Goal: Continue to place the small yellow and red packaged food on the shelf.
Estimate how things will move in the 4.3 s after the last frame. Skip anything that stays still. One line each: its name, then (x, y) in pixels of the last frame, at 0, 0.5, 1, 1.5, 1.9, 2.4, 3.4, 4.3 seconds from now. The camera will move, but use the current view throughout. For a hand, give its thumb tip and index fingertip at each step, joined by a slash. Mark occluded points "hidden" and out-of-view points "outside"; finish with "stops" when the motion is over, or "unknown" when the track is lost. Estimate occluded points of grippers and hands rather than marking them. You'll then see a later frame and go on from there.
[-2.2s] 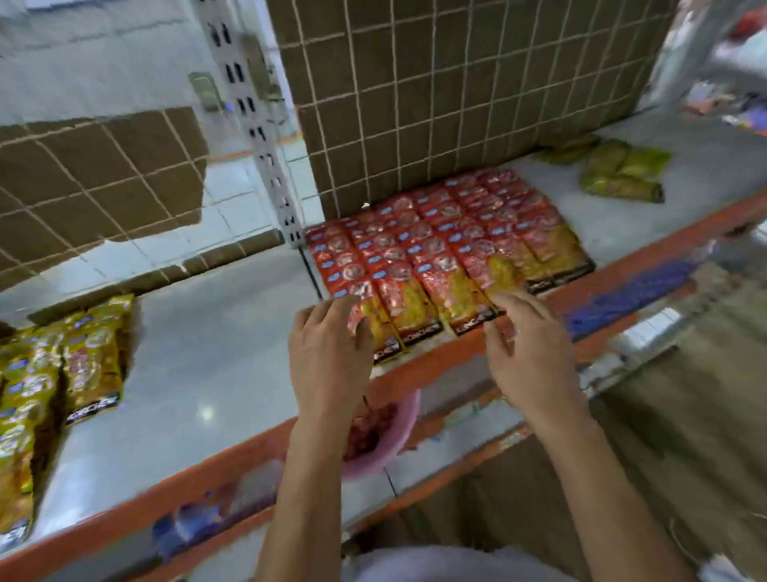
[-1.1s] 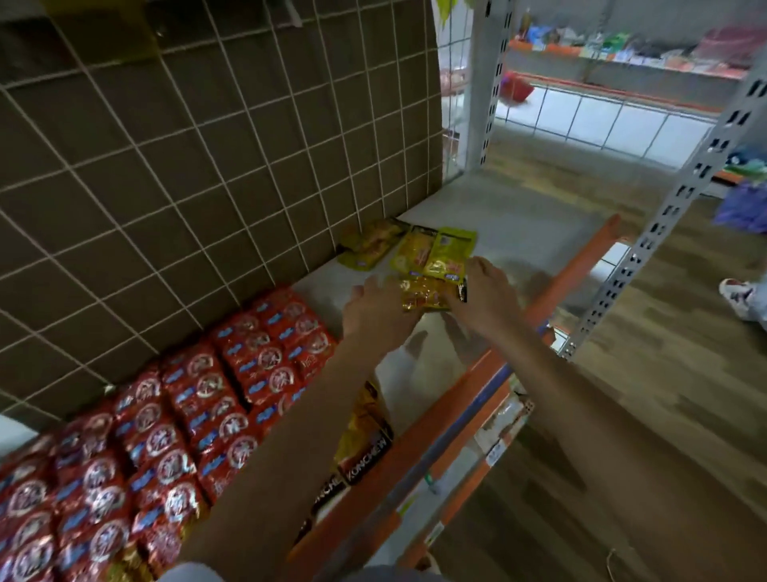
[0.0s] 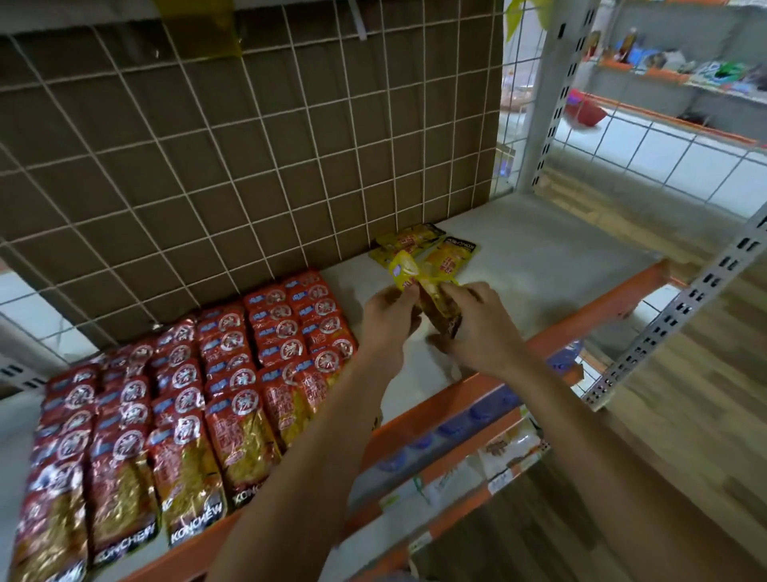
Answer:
small yellow KONCHEW snack packet: (422, 288) (296, 337) outside outside outside outside hidden hidden
small yellow KONCHEW snack packet: (443, 300) (333, 329) (42, 477) outside outside outside outside outside
left hand: (416, 292)/(419, 301) (279, 327)/(293, 320) outside outside outside outside outside outside
right hand: (427, 337)/(439, 286) (343, 339)/(337, 335) (51, 432)/(56, 445) outside outside outside outside outside

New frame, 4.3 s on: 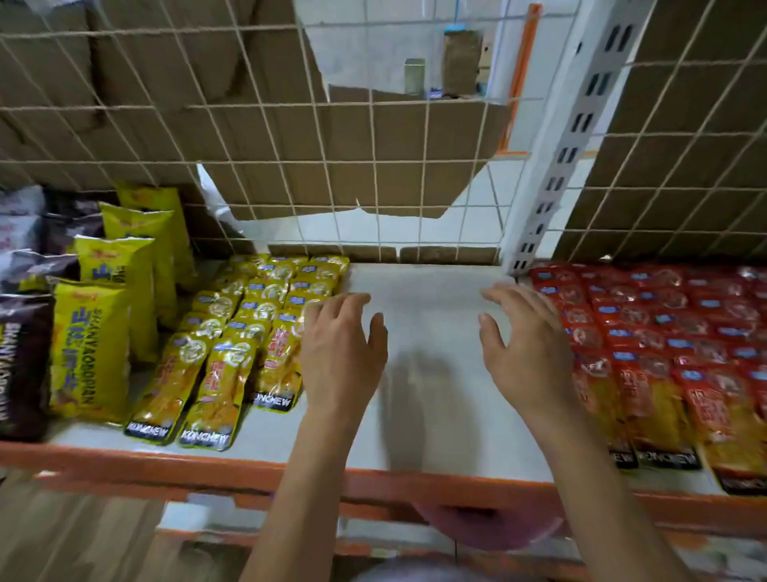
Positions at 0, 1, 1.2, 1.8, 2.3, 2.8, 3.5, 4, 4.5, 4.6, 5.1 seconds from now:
small yellow KONCHEW snack packet: outside outside outside outside outside outside outside outside outside outside (737, 283)
small yellow KONCHEW snack packet: outside outside outside outside outside outside outside outside outside outside (716, 301)
left hand: (371, 317)/(361, 303) outside outside outside outside outside outside outside outside outside outside/(694, 229)
right hand: (485, 313)/(484, 291) outside outside outside outside outside outside outside outside outside outside

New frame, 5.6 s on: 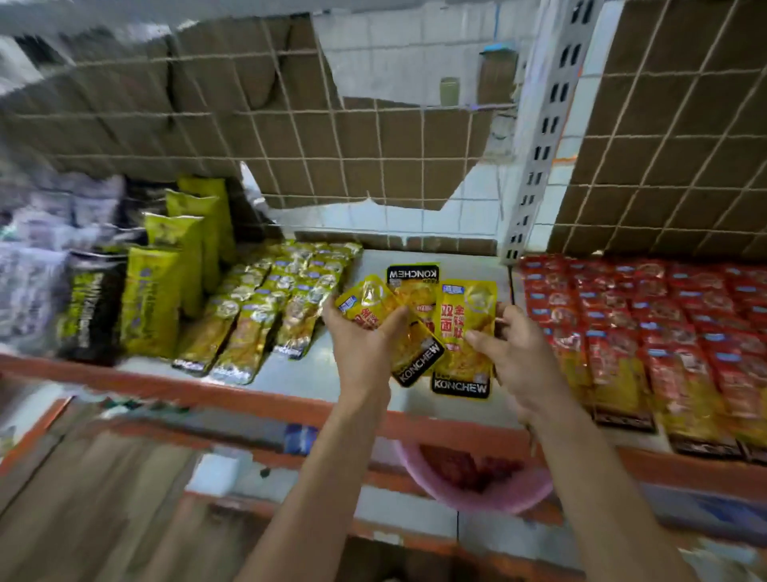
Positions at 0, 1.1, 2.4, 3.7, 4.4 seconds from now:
small yellow KONCHEW snack packet: (416, 305) (225, 297) (258, 268) (291, 343) (291, 325)
small yellow KONCHEW snack packet: (391, 330) (205, 327) (206, 295) (232, 319) (258, 341)
small yellow KONCHEW snack packet: (465, 338) (291, 334) (247, 329) (247, 329) hidden
left hand: (410, 308)/(342, 287) (210, 303)/(159, 296) (225, 282)/(194, 242) (231, 285)/(226, 270) (255, 314)/(253, 290)
right hand: (464, 334)/(468, 311) (300, 325)/(311, 322) (270, 289)/(276, 290) (297, 327)/(316, 304) (269, 349)/(273, 333)

